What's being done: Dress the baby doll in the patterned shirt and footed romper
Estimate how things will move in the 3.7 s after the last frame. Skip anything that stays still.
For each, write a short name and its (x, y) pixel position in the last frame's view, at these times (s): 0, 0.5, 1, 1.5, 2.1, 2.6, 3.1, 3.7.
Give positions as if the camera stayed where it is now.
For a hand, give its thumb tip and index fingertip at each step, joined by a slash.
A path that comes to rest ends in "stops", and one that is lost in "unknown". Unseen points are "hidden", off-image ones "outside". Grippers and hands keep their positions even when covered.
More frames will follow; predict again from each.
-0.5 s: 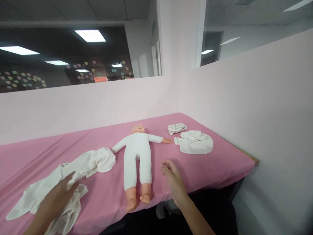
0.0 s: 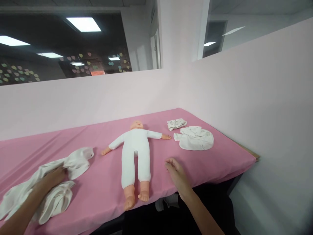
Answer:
small folded patterned garment: (177, 123) (177, 123) (177, 123) (177, 122) (161, 150) (169, 110) (178, 120) (178, 120)
white patterned baby shirt: (196, 138) (196, 138) (196, 138) (196, 138) (196, 138) (193, 138) (189, 137) (177, 166)
right hand: (167, 162)/(165, 163) (170, 162)/(168, 163) (171, 170)/(168, 170) (176, 161)/(172, 159) (168, 157)/(165, 146) (202, 140)/(205, 135) (198, 136)/(196, 135) (187, 154)/(190, 148)

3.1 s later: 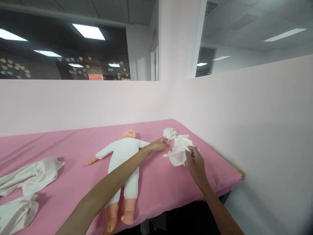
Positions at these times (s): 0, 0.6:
white patterned baby shirt: (180, 151) (165, 185)
left hand: (171, 146)/(169, 141) (160, 149)/(164, 148)
right hand: (188, 151)/(186, 149) (176, 171)/(180, 164)

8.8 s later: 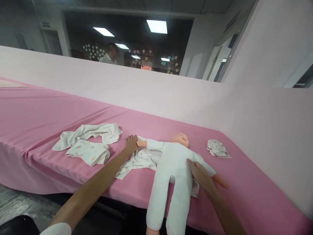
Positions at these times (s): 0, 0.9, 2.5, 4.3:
baby doll with white body: (175, 163) (177, 165) (180, 167) (182, 164)
white patterned baby shirt: (141, 161) (143, 152) (148, 145) (162, 153)
left hand: (139, 143)/(137, 140) (144, 123)/(141, 127) (141, 120)/(140, 118) (162, 125)/(164, 128)
right hand: (190, 158)/(189, 166) (156, 147)/(156, 140) (165, 142)/(164, 137) (173, 123)/(166, 135)

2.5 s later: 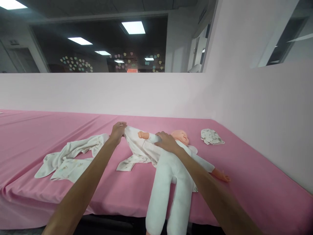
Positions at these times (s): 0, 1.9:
white patterned baby shirt: (140, 149) (144, 158)
left hand: (129, 125)/(128, 123) (139, 128)/(143, 130)
right hand: (156, 143)/(155, 137) (156, 122)/(152, 136)

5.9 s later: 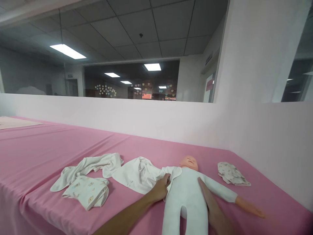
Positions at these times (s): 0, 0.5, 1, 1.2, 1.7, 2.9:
baby doll with white body: hidden hidden (212, 186) (223, 187) (245, 196) (277, 216)
white patterned baby shirt: hidden (142, 173) (149, 176) (149, 175) (150, 176) (150, 184)

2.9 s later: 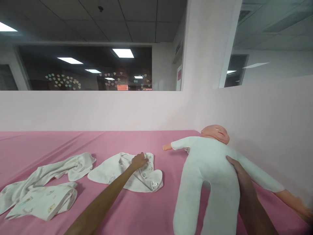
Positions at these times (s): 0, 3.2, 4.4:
baby doll with white body: (210, 166) (144, 165) (145, 164)
white patterned baby shirt: (126, 172) (121, 172) (110, 167)
left hand: (148, 159)/(145, 158) (120, 148)/(120, 148) (115, 138)/(116, 138)
right hand: (224, 157)/(218, 157) (151, 153)/(154, 156) (127, 153)/(129, 148)

